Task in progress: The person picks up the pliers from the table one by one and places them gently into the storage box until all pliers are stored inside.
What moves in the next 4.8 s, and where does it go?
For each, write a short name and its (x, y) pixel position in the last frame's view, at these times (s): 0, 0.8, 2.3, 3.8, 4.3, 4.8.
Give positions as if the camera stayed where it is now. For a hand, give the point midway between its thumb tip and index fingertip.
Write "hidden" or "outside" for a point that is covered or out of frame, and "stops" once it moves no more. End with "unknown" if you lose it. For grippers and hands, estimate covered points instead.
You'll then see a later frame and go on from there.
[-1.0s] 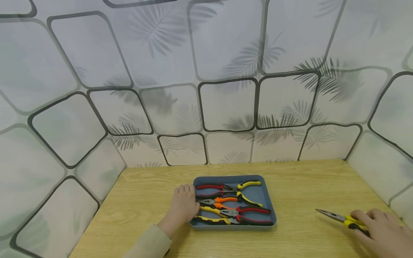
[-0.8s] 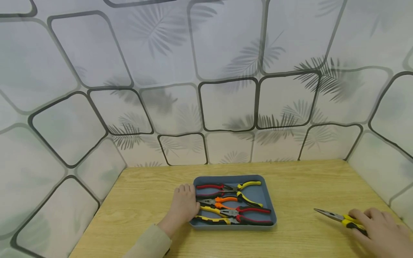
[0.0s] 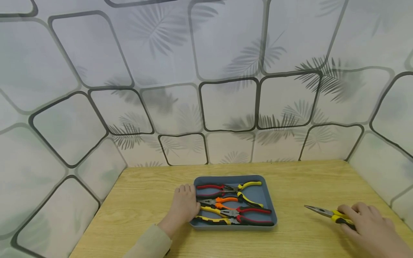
yellow and black long-nose pliers: (334, 216) (325, 212) (306, 203) (290, 199) (283, 199) (276, 199)
right hand: (336, 219) (327, 214) (308, 204) (291, 200) (284, 201) (278, 201)

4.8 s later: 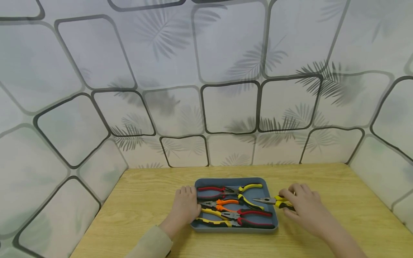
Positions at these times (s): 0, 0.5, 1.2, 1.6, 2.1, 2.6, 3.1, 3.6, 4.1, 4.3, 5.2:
yellow and black long-nose pliers: (277, 201) (271, 201) (264, 202) (259, 202) (253, 203) (248, 204) (244, 203) (241, 203) (240, 204) stops
right hand: (279, 204) (273, 203) (266, 203) (261, 203) (256, 203) (251, 204) (247, 203) (244, 201) (242, 204) stops

